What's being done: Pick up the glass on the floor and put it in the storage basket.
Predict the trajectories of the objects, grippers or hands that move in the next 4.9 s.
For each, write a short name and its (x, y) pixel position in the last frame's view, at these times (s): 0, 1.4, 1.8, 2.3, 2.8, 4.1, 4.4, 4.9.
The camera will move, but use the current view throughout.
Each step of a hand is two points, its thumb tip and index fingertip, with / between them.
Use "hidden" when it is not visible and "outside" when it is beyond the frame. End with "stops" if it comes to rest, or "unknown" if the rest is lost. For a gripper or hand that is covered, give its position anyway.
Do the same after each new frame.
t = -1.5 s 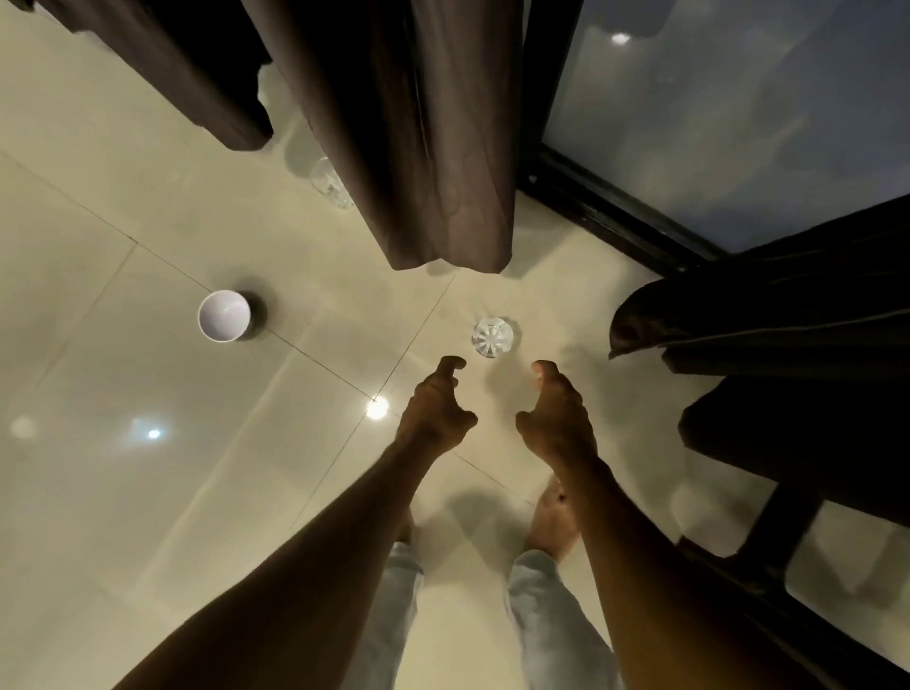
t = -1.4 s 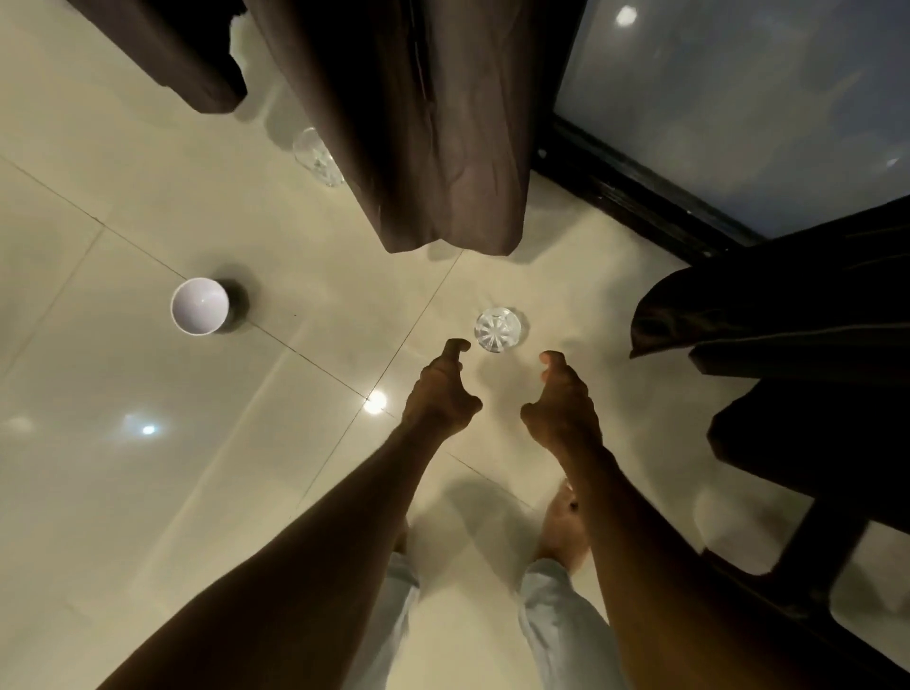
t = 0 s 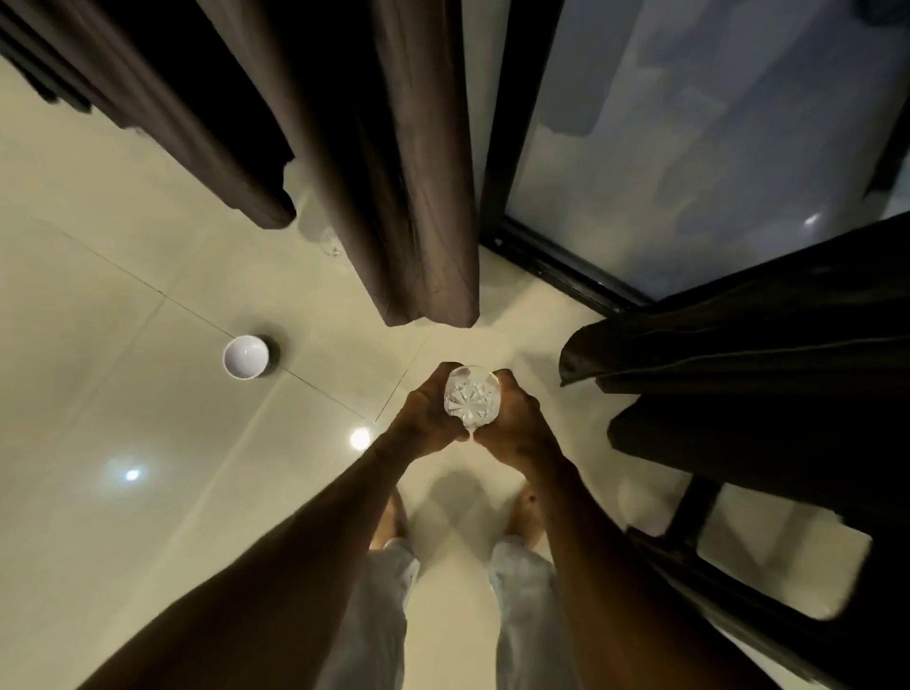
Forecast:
clear patterned glass: (472, 396) outside hidden outside outside outside outside outside
right hand: (465, 426)/(486, 387) outside outside outside outside outside outside outside

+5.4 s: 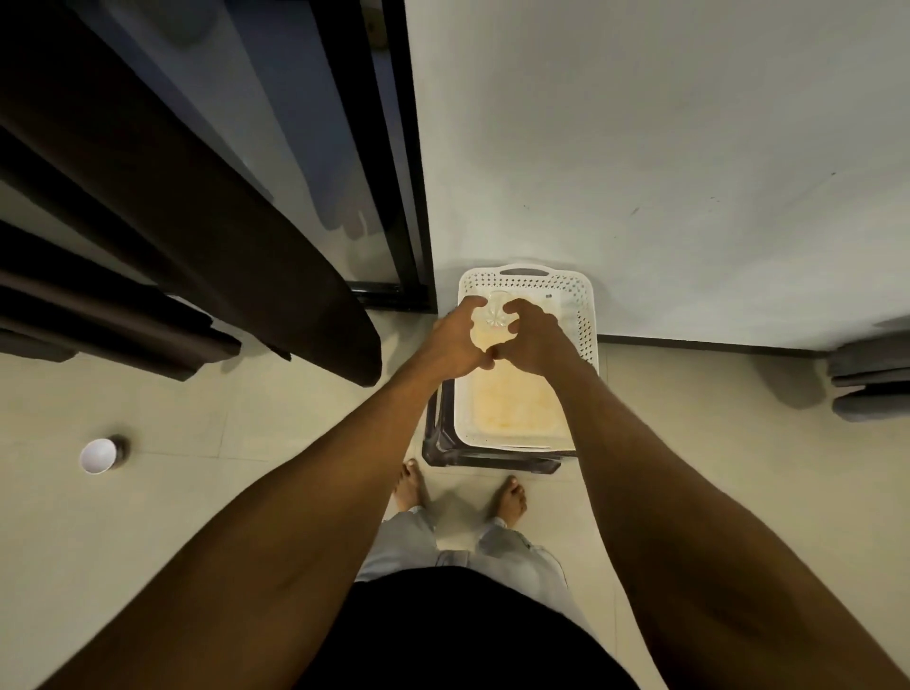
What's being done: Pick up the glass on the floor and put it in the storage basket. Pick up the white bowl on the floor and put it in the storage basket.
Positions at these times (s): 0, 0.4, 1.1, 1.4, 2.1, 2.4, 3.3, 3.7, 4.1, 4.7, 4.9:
left hand: (496, 368)/(481, 304) (467, 379)/(469, 309) (430, 395)/(409, 337) (378, 440)/(340, 391) (112, 623)/(54, 592) (22, 653)/outside outside outside outside (81, 482)/(57, 476) (95, 475)/(66, 470)
right hand: (486, 357)/(505, 312) (473, 379)/(491, 327) (424, 406)/(430, 356) (385, 434)/(373, 381) (133, 592)/(101, 549) (48, 619)/(13, 583) outside outside outside (92, 452)/(70, 431) (101, 456)/(80, 430)

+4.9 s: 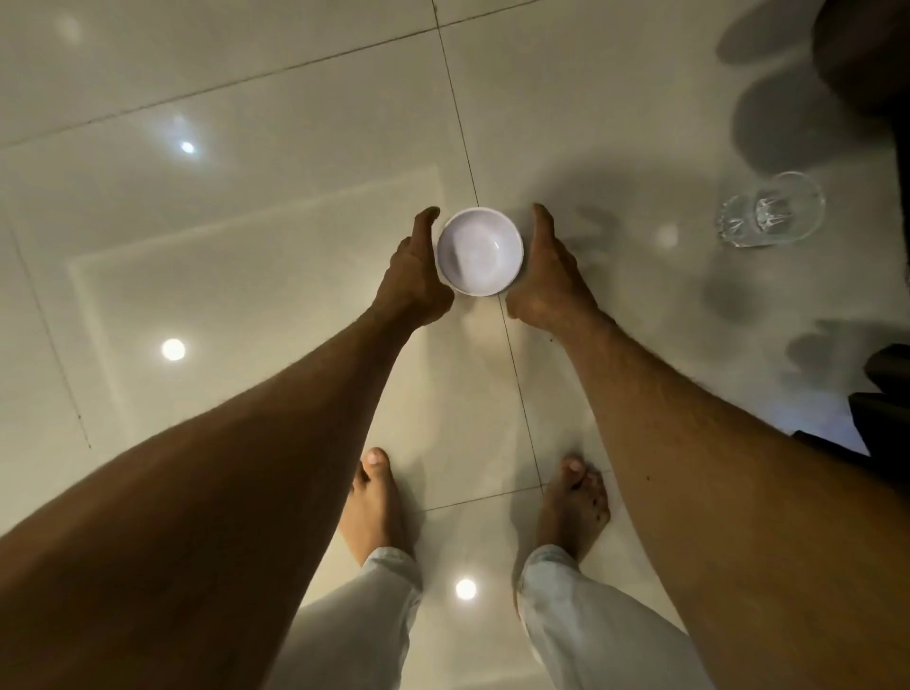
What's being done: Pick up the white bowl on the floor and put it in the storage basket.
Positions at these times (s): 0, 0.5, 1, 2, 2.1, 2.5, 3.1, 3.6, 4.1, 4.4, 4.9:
left hand: (448, 300)/(433, 214) (476, 284)/(455, 216) unknown
right hand: (497, 300)/(539, 207) (487, 288)/(516, 208) (685, 462)/outside unknown

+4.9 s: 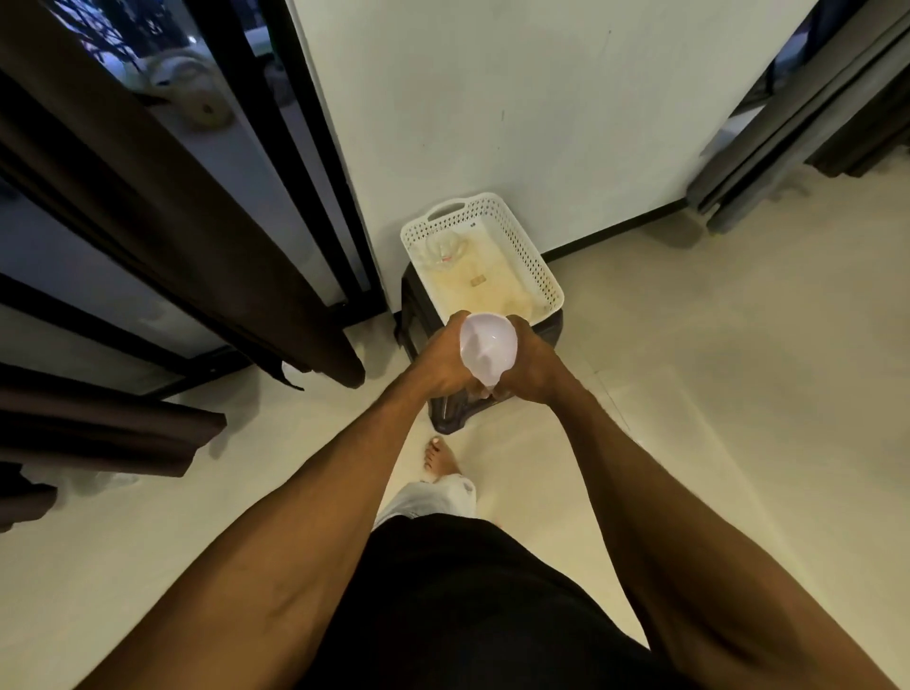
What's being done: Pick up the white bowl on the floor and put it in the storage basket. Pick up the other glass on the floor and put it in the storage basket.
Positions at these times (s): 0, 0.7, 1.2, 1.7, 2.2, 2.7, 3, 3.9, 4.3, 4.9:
small white bowl: (488, 347) (481, 250) (503, 236) (498, 238) (487, 246) (486, 244) (492, 235) stops
left hand: (496, 381)/(479, 318) (504, 276)/(470, 229) (526, 242)/(480, 214) (509, 261)/(481, 240) (500, 267)/(467, 253) (501, 268)/(457, 242) (514, 259)/(471, 232) (461, 241)/(432, 210) (426, 257)/(398, 236) (390, 379)/(345, 380)
right hand: (495, 384)/(501, 332) (490, 286)/(482, 240) (515, 274)/(499, 236) (492, 248)/(499, 233) (485, 251)/(490, 233) (484, 250)/(493, 222) (505, 254)/(501, 218) (470, 234)/(462, 203) (444, 254)/(432, 227) (399, 367)/(364, 347)

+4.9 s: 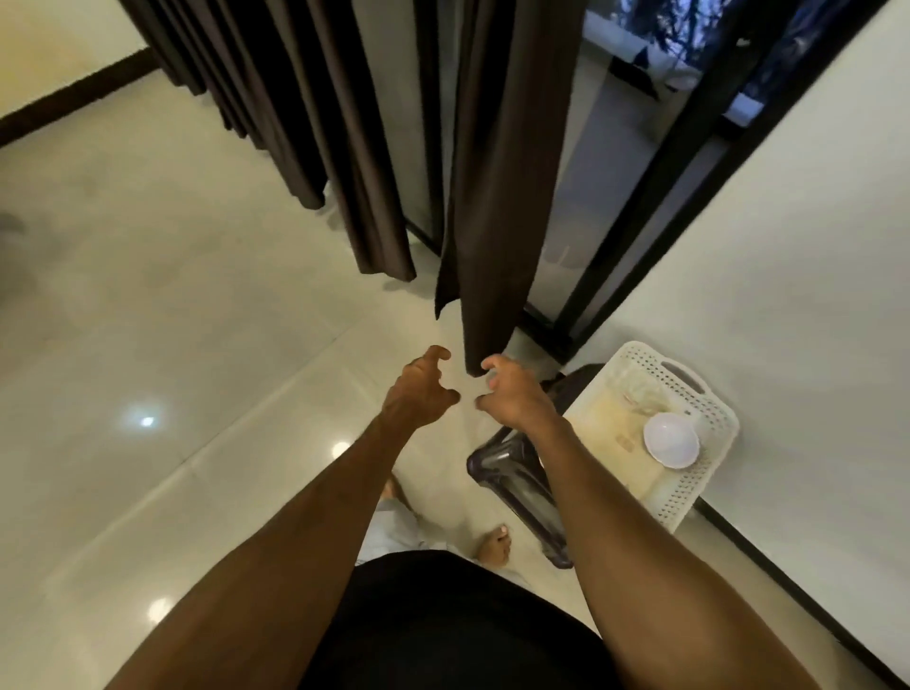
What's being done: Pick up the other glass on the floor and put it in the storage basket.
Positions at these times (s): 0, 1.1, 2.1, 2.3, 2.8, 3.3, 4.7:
left hand: (455, 395)/(441, 356) (186, 276)/(174, 250) (115, 155)/(119, 134) (117, 143)/(124, 123) (166, 107)/(178, 90) (206, 113)/(225, 99) (333, 240)/(342, 223)
right hand: (472, 398)/(479, 359) (211, 281)/(214, 252) (131, 155)/(148, 135) (128, 142)/(147, 125) (195, 112)/(215, 102) (229, 120)/(256, 115) (342, 245)/(362, 231)

